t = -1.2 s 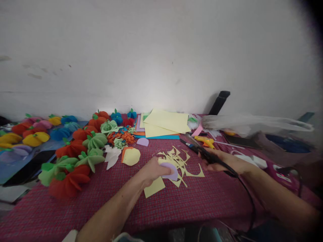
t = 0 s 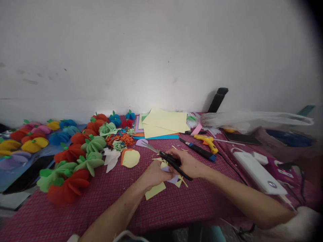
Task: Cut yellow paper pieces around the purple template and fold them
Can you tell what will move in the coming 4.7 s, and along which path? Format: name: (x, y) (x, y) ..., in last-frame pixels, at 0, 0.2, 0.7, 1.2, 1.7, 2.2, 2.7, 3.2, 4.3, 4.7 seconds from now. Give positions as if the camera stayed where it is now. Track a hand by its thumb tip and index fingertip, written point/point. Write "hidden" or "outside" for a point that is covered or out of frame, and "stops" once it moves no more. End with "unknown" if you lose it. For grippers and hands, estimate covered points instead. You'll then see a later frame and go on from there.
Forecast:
black-handled scissors: (167, 158) (177, 150) (172, 141) (170, 143) (193, 175) (182, 173) (174, 171) (174, 170) (185, 170) (185, 170)
purple paper template: (169, 172) (167, 160) (159, 155) (159, 158) (157, 157) (158, 158) (158, 159) (159, 159) (162, 162) (162, 163)
yellow paper piece: (164, 165) (164, 153) (158, 147) (158, 149) (157, 150) (157, 150) (156, 151) (156, 150) (158, 153) (158, 153)
left hand: (172, 176)/(174, 172) (173, 165)/(173, 160) (162, 151)/(162, 147) (162, 151)/(162, 150) (160, 150)/(159, 149) (161, 151)/(160, 151) (161, 151)/(160, 152) (161, 152)/(160, 153) (166, 156)/(164, 156) (167, 157)/(165, 156)
right hand: (170, 171)/(165, 160) (172, 159)/(171, 147) (163, 153)/(168, 141) (162, 156)/(167, 143) (198, 189)/(189, 184) (182, 185)/(176, 180) (171, 179)/(168, 173) (171, 178)/(168, 174) (184, 180)/(179, 177) (186, 179)/(180, 178)

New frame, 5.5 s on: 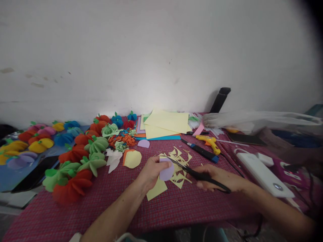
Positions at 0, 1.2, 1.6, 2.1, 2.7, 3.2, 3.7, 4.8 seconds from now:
black-handled scissors: (194, 174) (198, 174) (199, 174) (196, 161) (180, 156) (184, 152) stops
purple paper template: (167, 169) (169, 178) (170, 178) (169, 174) (166, 164) (167, 162) (172, 157) (172, 163)
left hand: (173, 164)/(172, 163) (177, 174)/(178, 172) (177, 175)/(177, 174) (176, 170)/(173, 171) (171, 158)/(169, 158) (170, 157)/(169, 158) (170, 153)/(170, 153) (173, 159)/(173, 159)
right hand: (198, 186)/(192, 183) (202, 186)/(201, 187) (203, 186)/(196, 184) (195, 171)/(190, 166) (188, 162)/(184, 156) (169, 165)/(167, 165) (174, 160)/(173, 162) (174, 166)/(176, 168)

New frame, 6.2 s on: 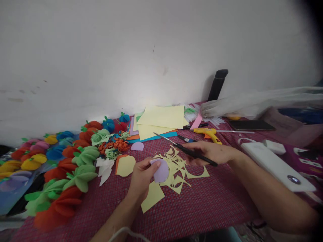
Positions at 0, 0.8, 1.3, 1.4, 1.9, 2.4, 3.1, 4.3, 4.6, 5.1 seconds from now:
black-handled scissors: (186, 150) (185, 164) (184, 163) (184, 162) (184, 162) (178, 154) (163, 152) stops
purple paper template: (160, 170) (163, 174) (163, 173) (163, 172) (165, 173) (161, 170) (166, 169) (169, 169) (171, 160) (174, 164)
yellow paper piece: hidden hidden hidden hidden hidden hidden hidden (164, 158) (141, 154) (126, 166)
left hand: (161, 163)/(161, 165) (162, 167)/(163, 166) (163, 166)/(164, 163) (163, 166)/(164, 163) (163, 167)/(164, 166) (161, 161)/(162, 162) (162, 161)/(166, 163) (164, 161)/(165, 163) (139, 152)/(138, 153) (126, 163)/(125, 161)
right hand: (193, 166)/(179, 156) (196, 179)/(177, 160) (194, 177)/(177, 162) (194, 177)/(178, 163) (193, 174)/(182, 167) (185, 160)/(179, 152) (166, 168)/(171, 172) (171, 166)/(170, 173) (172, 157)/(177, 165) (173, 160)/(172, 161)

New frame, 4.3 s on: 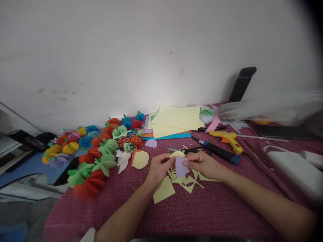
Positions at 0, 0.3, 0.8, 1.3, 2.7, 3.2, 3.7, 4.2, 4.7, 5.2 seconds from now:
purple paper template: (181, 167) (184, 159) (186, 163) (187, 163) (189, 162) (192, 162) (196, 145) (188, 156) stops
yellow paper piece: (177, 155) (156, 150) (141, 160) (144, 159) (139, 160) stops
yellow paper square: (164, 190) (164, 190) (164, 190) (164, 190) (165, 189) (173, 157) (173, 133) (172, 142) (179, 148) (184, 152)
left hand: (177, 159)/(178, 161) (154, 147)/(153, 148) (141, 156)/(140, 155) (145, 162)/(146, 150) (163, 191)/(163, 188) (175, 158)/(174, 159) (176, 147)/(173, 142) (170, 146)/(172, 152) (179, 154)/(179, 163) (180, 155)/(180, 164)
right hand: (184, 164)/(182, 171) (185, 156)/(190, 165) (186, 159)/(185, 161) (187, 158)/(187, 161) (189, 157)/(191, 161) (194, 159)/(192, 160) (200, 144)/(197, 144) (191, 153)/(189, 152) (187, 152)/(189, 154) (187, 154)/(190, 155)

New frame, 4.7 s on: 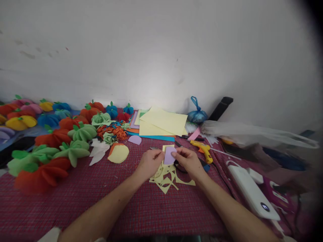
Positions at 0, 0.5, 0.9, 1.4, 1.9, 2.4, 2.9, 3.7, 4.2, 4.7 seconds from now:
purple paper template: (170, 155) (170, 157) (170, 158) (170, 159) (171, 158) (171, 158) (170, 159) (170, 159) (170, 159) (168, 167)
yellow paper square: (166, 149) (170, 153) (170, 153) (170, 154) (173, 156) (173, 157) (172, 158) (172, 157) (172, 158) (170, 162)
left hand: (164, 153)/(162, 163) (165, 155)/(162, 164) (167, 155)/(163, 165) (168, 156)/(162, 166) (168, 154)/(167, 163) (169, 159)/(166, 166) (168, 160)/(166, 168) (171, 163)/(168, 172) (170, 162)/(169, 168) (169, 161)/(168, 163)
right hand: (173, 154)/(173, 156) (172, 155)/(173, 157) (172, 155)/(173, 157) (171, 156)/(173, 157) (174, 155)/(178, 148) (173, 155)/(178, 148) (172, 155)/(176, 149) (173, 155)/(176, 149) (173, 156)/(176, 149) (170, 162)/(172, 154)

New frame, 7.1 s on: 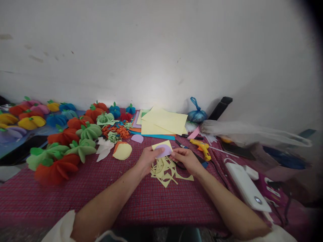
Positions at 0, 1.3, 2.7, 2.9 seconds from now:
purple paper template: (164, 151) (169, 157) (164, 162) (163, 156)
yellow paper square: (162, 147) (167, 151) (164, 154) (163, 149)
left hand: (166, 149)/(166, 148) (171, 156)/(170, 154) (169, 157)/(167, 159) (167, 154)/(166, 155)

